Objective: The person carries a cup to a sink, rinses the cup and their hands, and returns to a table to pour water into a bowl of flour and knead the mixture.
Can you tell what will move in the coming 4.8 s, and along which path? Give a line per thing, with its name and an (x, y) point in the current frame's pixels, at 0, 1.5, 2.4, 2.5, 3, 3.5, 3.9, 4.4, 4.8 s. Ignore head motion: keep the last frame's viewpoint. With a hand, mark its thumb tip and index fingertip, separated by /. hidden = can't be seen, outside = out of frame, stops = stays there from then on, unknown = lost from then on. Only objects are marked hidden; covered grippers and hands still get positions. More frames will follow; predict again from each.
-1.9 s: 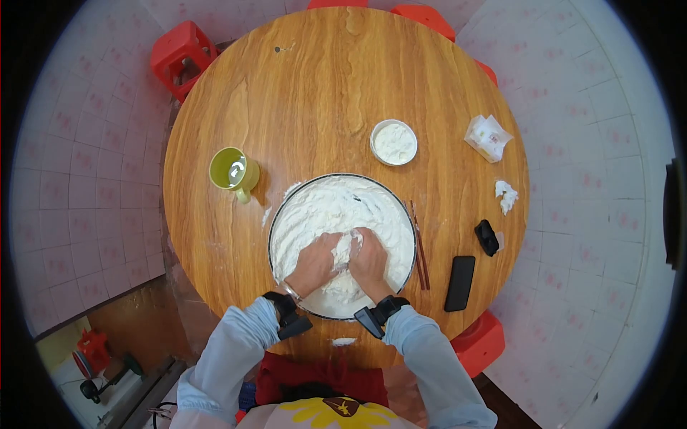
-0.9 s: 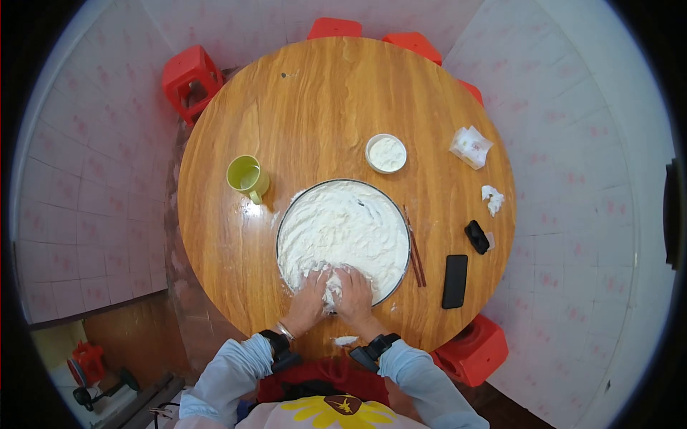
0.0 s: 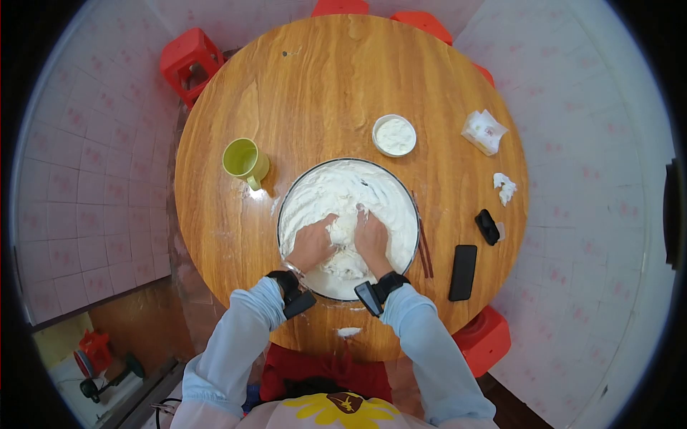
lump of floury dough: (343, 240) (339, 261) (349, 229) (352, 234) (345, 262) (347, 247) (354, 234) (341, 256) (342, 267)
left hand: (336, 246)/(336, 219) (342, 270)/(325, 238) (347, 226)/(344, 204) (349, 232)/(343, 208) (350, 278)/(343, 239) (345, 256)/(346, 230) (350, 229)/(352, 208) (347, 269)/(340, 246) (339, 283)/(338, 247)
right hand: (358, 210)/(360, 215) (344, 262)/(351, 247) (368, 208)/(371, 207) (375, 207)/(373, 208) (352, 251)/(359, 239) (355, 234)/(359, 227) (371, 211)/(373, 213) (354, 239)/(359, 234) (346, 263)/(351, 248)

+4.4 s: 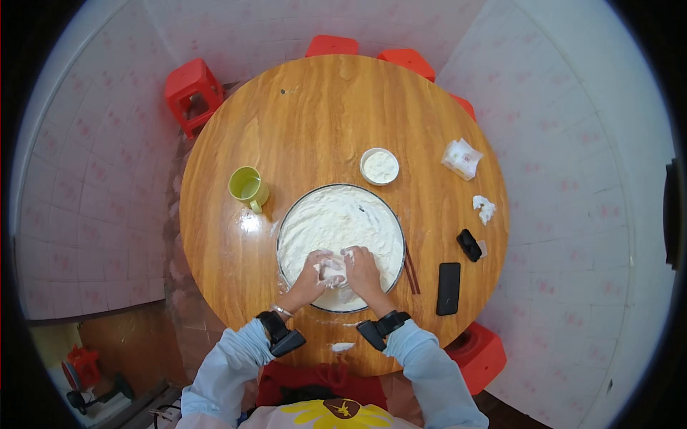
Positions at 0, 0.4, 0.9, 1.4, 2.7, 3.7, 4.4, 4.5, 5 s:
lump of floury dough: (334, 271) (335, 282) (340, 259) (336, 286) (337, 308) (343, 276) (330, 309) (330, 307) (334, 284)
large round tray of flour: (341, 248) (341, 248) (341, 248) (342, 268) (339, 277) stops
left hand: (340, 282)/(334, 263) (333, 296)/(331, 262) (336, 256)/(339, 233) (335, 279)/(341, 258) (337, 324)/(337, 291) (339, 282)/(338, 258) (324, 326)/(324, 292) (324, 322)/(325, 290) (333, 286)/(331, 263)
right hand: (346, 257)/(350, 253) (339, 278)/(343, 264) (352, 241)/(355, 240) (355, 271)/(356, 270) (346, 308)/(347, 297) (362, 257)/(361, 259) (330, 307)/(334, 294) (331, 302)/(334, 290) (343, 260)/(346, 258)

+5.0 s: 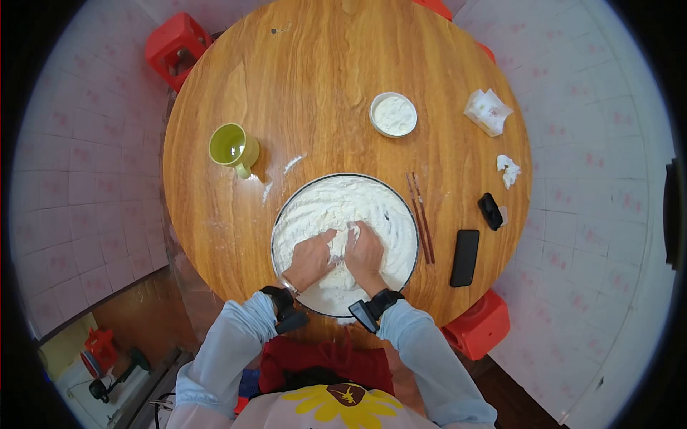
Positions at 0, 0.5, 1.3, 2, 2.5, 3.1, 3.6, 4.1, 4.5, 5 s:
lump of floury dough: (339, 255) (341, 260) (340, 256) (354, 242) (356, 236) stops
left hand: (338, 259)/(335, 233) (339, 267)/(337, 230) (337, 274)/(329, 237) (335, 247)/(336, 218) (307, 248)/(307, 226) (328, 278)/(322, 256) (321, 285)/(312, 264) (316, 281)/(312, 263) (332, 279)/(333, 270) (348, 249)/(355, 242)
right hand: (349, 230)/(353, 226) (344, 249)/(352, 238) (340, 269)/(353, 244) (376, 199)/(378, 205) (396, 250)/(403, 237) (376, 273)/(383, 261) (367, 284)/(374, 273) (373, 286)/(381, 273) (348, 283)/(351, 274) (370, 247)/(372, 234)

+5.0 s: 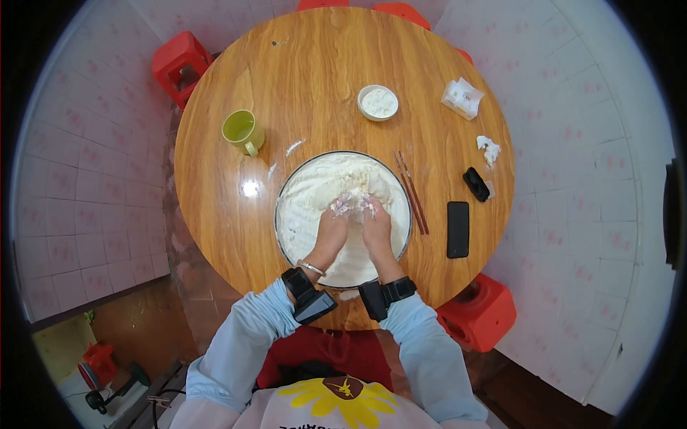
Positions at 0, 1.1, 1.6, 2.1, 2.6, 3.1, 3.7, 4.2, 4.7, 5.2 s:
lump of floury dough: (352, 197) (352, 201) (344, 204) (339, 205) stops
left hand: (345, 207)/(351, 203) (339, 211)/(346, 186) (328, 224)/(335, 200) (296, 238)/(290, 215) (331, 262)/(325, 242) (335, 260)/(330, 242) (338, 264)/(339, 256) (340, 242)/(345, 236) (330, 226)/(334, 208) (331, 221)/(335, 201)
right hand: (365, 209)/(366, 200) (346, 238)/(349, 217) (351, 237)/(351, 215) (390, 223)/(391, 210) (373, 245)/(375, 235) (361, 252)/(361, 245) (366, 260)/(369, 253) (357, 238)/(357, 233) (344, 218)/(343, 203) (341, 229)/(340, 219)

